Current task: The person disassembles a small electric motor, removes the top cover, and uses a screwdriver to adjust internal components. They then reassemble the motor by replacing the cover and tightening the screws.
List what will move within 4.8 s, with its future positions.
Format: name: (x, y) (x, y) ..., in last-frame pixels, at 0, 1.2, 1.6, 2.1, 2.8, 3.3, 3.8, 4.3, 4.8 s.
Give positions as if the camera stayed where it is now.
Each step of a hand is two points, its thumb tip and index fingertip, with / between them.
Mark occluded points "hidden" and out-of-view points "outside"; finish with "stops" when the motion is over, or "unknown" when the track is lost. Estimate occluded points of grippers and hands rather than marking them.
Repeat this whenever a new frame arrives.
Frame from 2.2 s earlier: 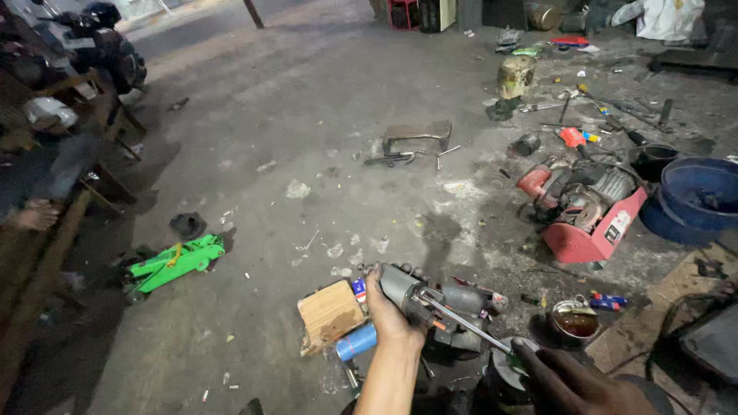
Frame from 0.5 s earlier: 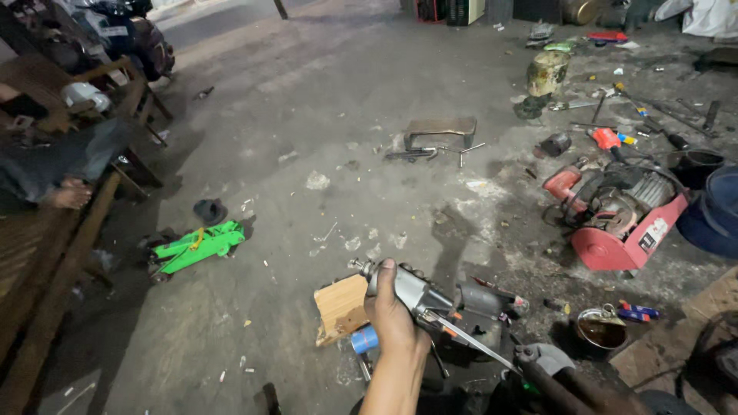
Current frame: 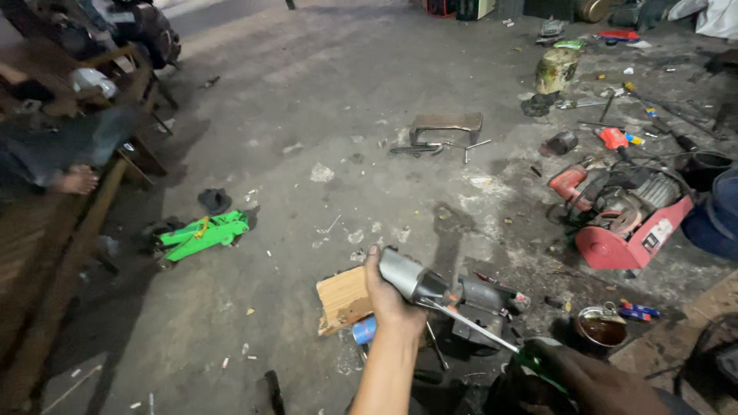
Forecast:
silver cylindrical starter solenoid: (409, 278) (407, 275) (420, 283) (420, 285) (418, 286) (418, 287) (433, 286) (428, 286) (425, 283)
green-handled screwdriver: (505, 345) (526, 346) (516, 345) (516, 344) (519, 349) (521, 351) (535, 350) (529, 350) (528, 342)
left hand: (376, 248)/(393, 252) (377, 249)/(397, 248) (391, 249)/(402, 253) (393, 253)/(403, 256) (391, 256)/(403, 256) (392, 256)/(403, 257) (402, 253)/(414, 253) (397, 252)/(409, 252) (394, 251)/(405, 252)
right hand: (552, 399)/(539, 341) (580, 406)/(560, 350) (575, 409)/(551, 344) (554, 377)/(559, 357) (539, 379)/(557, 369) (547, 376)/(538, 363) (555, 395)/(555, 341) (566, 409)/(553, 367) (585, 410)/(573, 344)

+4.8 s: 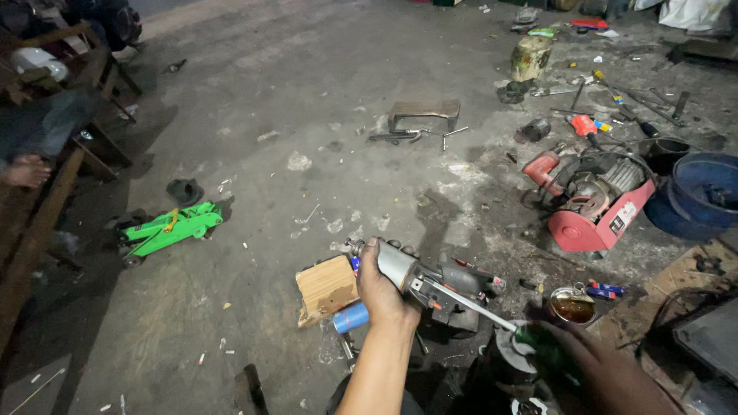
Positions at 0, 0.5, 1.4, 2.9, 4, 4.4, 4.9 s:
green-handled screwdriver: (504, 325) (504, 327) (504, 363) (503, 347) (536, 331) (505, 341) (507, 343)
left hand: (372, 241)/(383, 242) (376, 242)/(384, 243) (395, 250)/(402, 239) (401, 251)/(392, 252) (361, 237)/(383, 236) (371, 248)/(396, 244) (375, 245)/(384, 246)
right hand: (556, 387)/(545, 325) (548, 369)/(540, 327) (531, 369)/(525, 370) (560, 389)/(524, 345) (562, 372)/(566, 361) (535, 390)/(525, 339) (561, 392)/(539, 337)

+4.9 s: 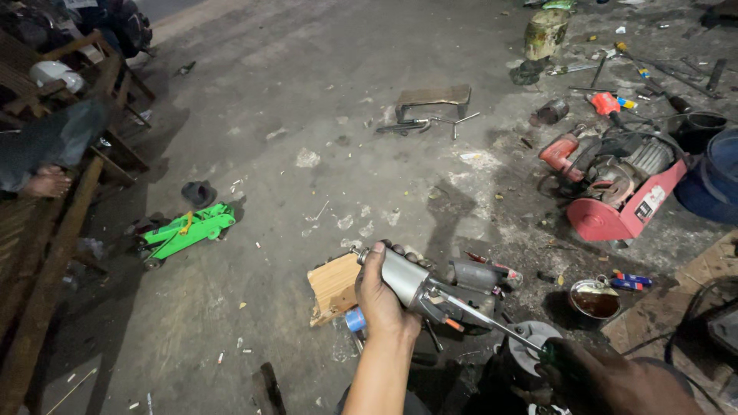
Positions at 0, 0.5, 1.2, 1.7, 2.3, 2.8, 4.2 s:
silver cylindrical starter solenoid: (409, 282) (412, 296) (407, 274) (424, 283) (518, 353) (559, 401) outside
green-handled screwdriver: (524, 341) (523, 360) (580, 349) outside outside stops
left hand: (378, 246)/(388, 246) (388, 262)/(385, 254) (375, 242)/(393, 243) (405, 261)/(422, 258) (501, 303)/(529, 315) (537, 334)/(574, 352) (558, 405)/(574, 365)
right hand: (583, 392)/(558, 335) (549, 392)/(551, 371) (573, 375)/(577, 354) outside outside/(563, 328) outside/(558, 356) outside

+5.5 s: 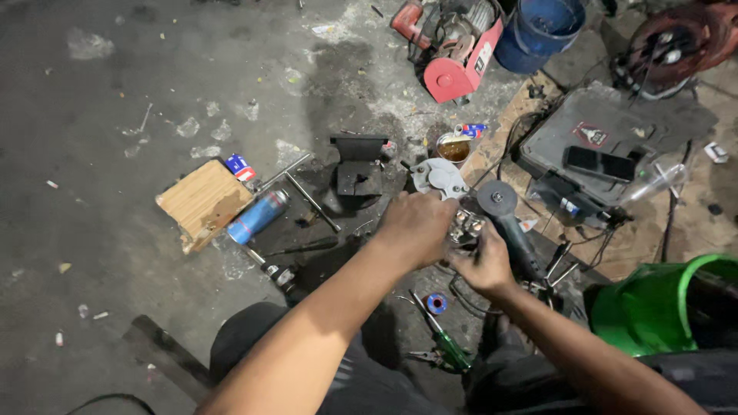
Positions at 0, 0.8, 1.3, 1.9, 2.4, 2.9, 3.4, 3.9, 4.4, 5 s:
silver cylindrical starter solenoid: (466, 227) (472, 247) (453, 237) (455, 229) (456, 226) (461, 223) stops
soldering iron: hidden (466, 203) (466, 203) (466, 203) (466, 203) (485, 208) (457, 201) (454, 199) (527, 179) (573, 251)
piece of solder wire: hidden hidden hidden hidden hidden hidden (362, 220) (374, 218) (418, 257) (420, 254)
left hand: (441, 235)/(444, 216) (428, 236)/(429, 202) (424, 236)/(417, 204) (429, 244)/(437, 208) (441, 246)/(442, 210) (366, 192)/(346, 196) (349, 232)/(343, 233) (374, 211)/(371, 206) (412, 268)/(408, 266) (400, 262)/(406, 253)
right hand: (432, 235)/(449, 192) (453, 271)/(445, 214) (443, 271)/(453, 221) (443, 271)/(449, 229) (442, 270)/(448, 221) (506, 232)/(502, 210) (463, 215)/(456, 187) (447, 196)/(449, 193) (540, 195)/(531, 182) (601, 268)/(594, 245)

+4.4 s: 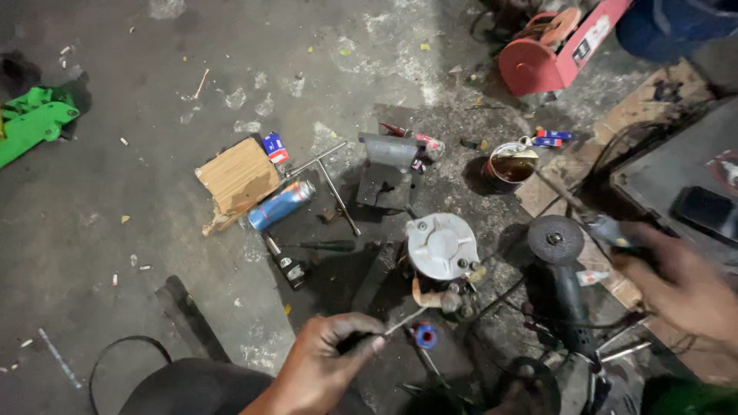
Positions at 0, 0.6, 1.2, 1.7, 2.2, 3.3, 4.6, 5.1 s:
soldering iron: (602, 228) (632, 359) (595, 369) (559, 400) (546, 392) (548, 400) (543, 396) (544, 388)
piece of solder wire: (404, 322) (403, 323) (415, 280) (429, 295) hidden hidden hidden hidden
left hand: (386, 340)/(386, 333) (371, 332)/(383, 320) (374, 289)/(385, 273) (425, 293)/(434, 278) (426, 307)/(444, 286) (424, 326)/(442, 297) stops
right hand: (612, 258)/(607, 233) (667, 401)/(669, 361) (625, 414)/(629, 369) outside/(585, 401) outside/(580, 396) outside/(579, 406) outside/(568, 398) outside/(568, 392)

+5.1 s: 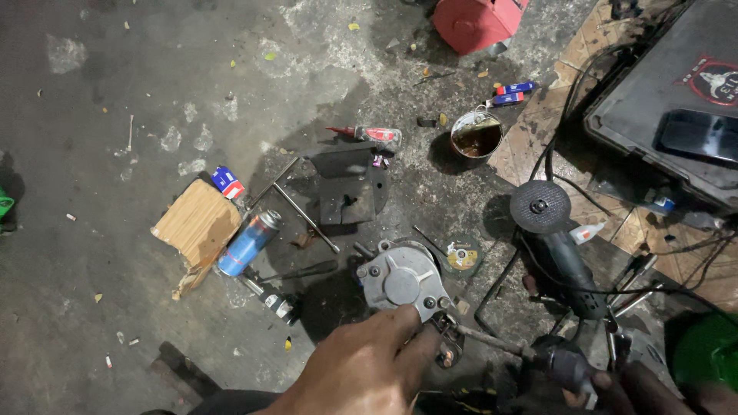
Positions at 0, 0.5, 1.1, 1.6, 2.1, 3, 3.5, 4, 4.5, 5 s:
silver cylindrical starter solenoid: (449, 344) (449, 344) (449, 344) (449, 344) (449, 344) (415, 348) (383, 355) (383, 369) (374, 352) (388, 365)
starter motor with silver end cap: (402, 286) (402, 286) (402, 286) (402, 286) (402, 286) (401, 298) (399, 304) (400, 305) (401, 296) (399, 306)
soldering iron: (565, 367) (539, 338) (542, 322) (550, 323) (549, 319) (499, 369) (462, 362) (460, 355) (463, 356) (491, 316)
left hand: (414, 375)/(424, 333) (418, 356)/(421, 334) (414, 318)/(414, 293) (419, 327)/(411, 291) (489, 313)/(407, 309) (421, 348)/(404, 310) (383, 346)/(352, 326) (416, 330)/(341, 320) (400, 333)/(354, 282) (403, 343)/(360, 289)
right hand: (613, 393)/(591, 365) (625, 374)/(591, 356) (602, 350)/(548, 311) (611, 348)/(563, 314) (625, 364)/(572, 318) (565, 402)/(526, 365) (544, 404)/(481, 364) (506, 384)/(489, 352) (535, 391)/(510, 371) (551, 333)/(506, 305)

